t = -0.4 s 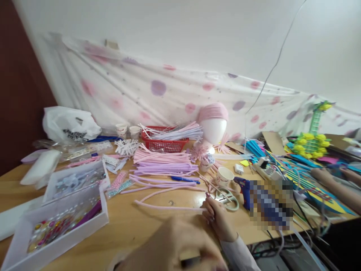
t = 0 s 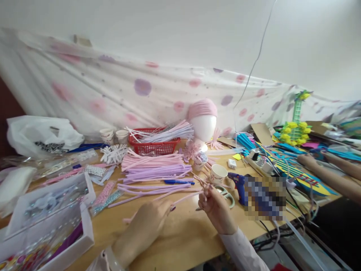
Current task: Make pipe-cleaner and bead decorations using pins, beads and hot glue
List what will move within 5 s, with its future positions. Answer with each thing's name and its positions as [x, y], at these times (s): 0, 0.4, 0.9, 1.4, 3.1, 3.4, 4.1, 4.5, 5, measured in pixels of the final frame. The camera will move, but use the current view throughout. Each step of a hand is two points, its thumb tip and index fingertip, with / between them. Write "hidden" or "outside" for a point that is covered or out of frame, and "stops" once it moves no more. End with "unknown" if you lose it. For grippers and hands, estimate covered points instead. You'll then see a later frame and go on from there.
pink pipe cleaner: [176, 202] [185, 192] [177, 189] [167, 192] [195, 213] [170, 182] [177, 165] [167, 171] [174, 170]
left hand: [169, 207]/[173, 213] [156, 204]/[162, 209] [127, 216]/[133, 218] [134, 205]/[126, 213] outside [151, 220]/[153, 207] [161, 172]/[163, 176] [165, 182]/[165, 187] [175, 193]/[175, 196]
right hand: [209, 187]/[208, 197] [219, 181]/[212, 181] [218, 172]/[218, 185] [198, 175]/[201, 183] [214, 173]/[216, 186] [196, 166]/[198, 169] [180, 189]/[176, 191] [172, 200]/[172, 214] [180, 201]/[174, 205]

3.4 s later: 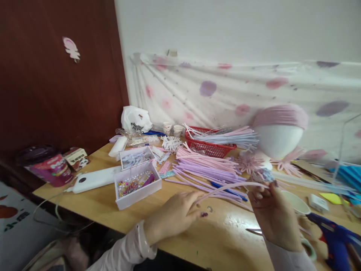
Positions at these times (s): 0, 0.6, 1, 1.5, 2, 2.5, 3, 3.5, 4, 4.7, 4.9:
pink pipe cleaner: [228, 186] [235, 173] [221, 174] [231, 176] [240, 179] [260, 202] [234, 249] [231, 254] [258, 270] outside outside
blue pen: [228, 190] [228, 190] [228, 190] [228, 190] [228, 190] [228, 190] [228, 190] [228, 191] [239, 207] [232, 236] [234, 237]
left hand: [205, 210]/[206, 201] [216, 173]/[216, 178] [218, 184]/[215, 189] [230, 199]/[226, 202] [227, 198]/[225, 200] [254, 244]/[249, 251] [222, 189]/[225, 189] [222, 188]/[223, 189] [234, 201]/[227, 210] [237, 241]/[230, 245] [234, 240]/[230, 245]
right hand: [270, 182]/[269, 187] [237, 198]/[228, 197] [226, 204]/[222, 218] [235, 210]/[224, 210] [236, 209]/[228, 215] [255, 226]/[249, 230] [244, 224]/[228, 219] [238, 252]/[214, 257] [239, 234]/[233, 236] [234, 238]/[236, 237] [237, 233]/[231, 234]

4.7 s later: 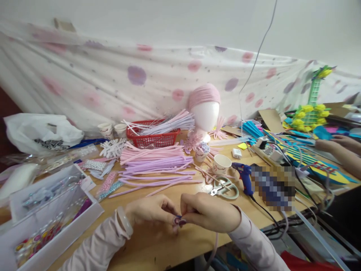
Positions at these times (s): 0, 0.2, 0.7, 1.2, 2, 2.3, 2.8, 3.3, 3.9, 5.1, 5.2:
pink pipe cleaner: [214, 245] [213, 242] [175, 196] [184, 192] [163, 189] [165, 188] [169, 186] [163, 179] stops
blue pen: [179, 221] [182, 219] [177, 205] [168, 177] [163, 185] [165, 188] [172, 186] [166, 174] stops
left hand: [182, 224]/[180, 229] [180, 225]/[181, 228] [169, 226]/[174, 214] [170, 187]/[167, 188] [163, 188]/[160, 188] [165, 192]/[163, 190] [171, 196]/[166, 188] [166, 181]/[163, 175] [162, 180]/[163, 177] [165, 179]/[163, 172] [165, 178]/[162, 174]
right hand: [182, 221]/[184, 218] [184, 213]/[180, 218] [180, 188]/[184, 187] [168, 179]/[170, 181] [169, 187]/[169, 190] [167, 183]/[170, 185] [171, 180]/[174, 182] [165, 178]/[169, 186] [172, 184]/[168, 187] unknown

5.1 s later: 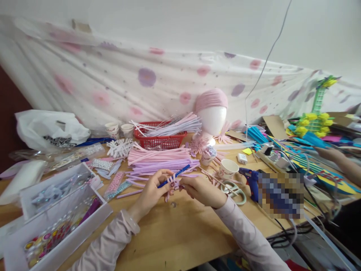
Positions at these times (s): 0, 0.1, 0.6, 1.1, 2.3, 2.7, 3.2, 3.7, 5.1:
pink pipe cleaner: [173, 180] [172, 180] [174, 187] [175, 185] [173, 181] [173, 184] [178, 180] [182, 181] [184, 184]
blue pen: [175, 175] [175, 176] [176, 188] [177, 183] [173, 178] [176, 182] [177, 180] [180, 180] [181, 185]
left hand: [177, 181]/[173, 174] [176, 181]/[171, 176] [179, 192]/[176, 188] [178, 189]/[178, 177] [175, 185]/[177, 171] [178, 190]/[182, 178] [179, 186]/[177, 182] [182, 188]/[180, 186] [183, 192]/[181, 183]

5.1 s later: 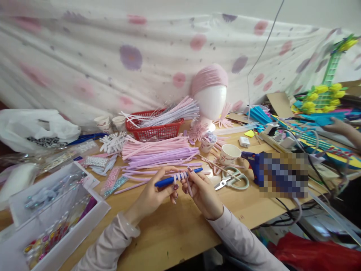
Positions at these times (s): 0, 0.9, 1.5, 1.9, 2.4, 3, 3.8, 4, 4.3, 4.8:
pink pipe cleaner: [181, 176] [186, 172] [180, 176] [183, 180] [189, 178] [191, 181] [188, 185] [190, 185] [192, 182] [203, 179]
blue pen: [179, 177] [184, 171] [181, 176] [186, 178] [191, 177] [192, 180] [193, 182] [192, 184] [195, 180] [185, 189]
left hand: [181, 184]/[178, 175] [184, 182]/[179, 183] [179, 183]/[174, 172] [171, 186]/[171, 188] [179, 186]/[178, 195] [183, 187]/[185, 194] [185, 183]/[182, 185] [186, 184]/[182, 186] [184, 182]/[182, 190] [175, 187]/[178, 191]
right hand: [189, 169]/[184, 175] [192, 169]/[191, 173] [189, 171]/[184, 175] [171, 186]/[173, 187] [185, 182]/[187, 188] [188, 185]/[196, 197] [183, 193]/[187, 199] [180, 192]/[189, 200] [181, 189]/[187, 196] [196, 180]/[202, 186]

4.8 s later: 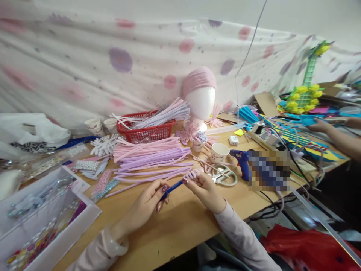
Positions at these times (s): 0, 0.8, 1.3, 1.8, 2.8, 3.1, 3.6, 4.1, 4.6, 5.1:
pink pipe cleaner: [191, 176] [178, 195] [177, 196] [176, 198] [177, 191] [174, 197] [173, 194] [173, 195] [173, 200] [171, 198]
blue pen: [174, 187] [146, 183] stops
left hand: [165, 186]/[169, 190] [178, 203]/[183, 193] [176, 200]/[184, 192] [176, 196]/[181, 194] [171, 186]/[171, 191] [173, 186]/[171, 194] [172, 187]/[173, 191] [173, 187]/[177, 189] [174, 191]/[180, 192] [172, 191]/[176, 193]
right hand: [183, 178]/[190, 183] [177, 204]/[187, 208] [176, 192]/[177, 212] [174, 192]/[172, 209] [181, 187]/[172, 191] [173, 192]/[175, 200] [174, 192]/[179, 201] [175, 194]/[173, 193] [172, 198]/[173, 191] [175, 193]/[176, 196]

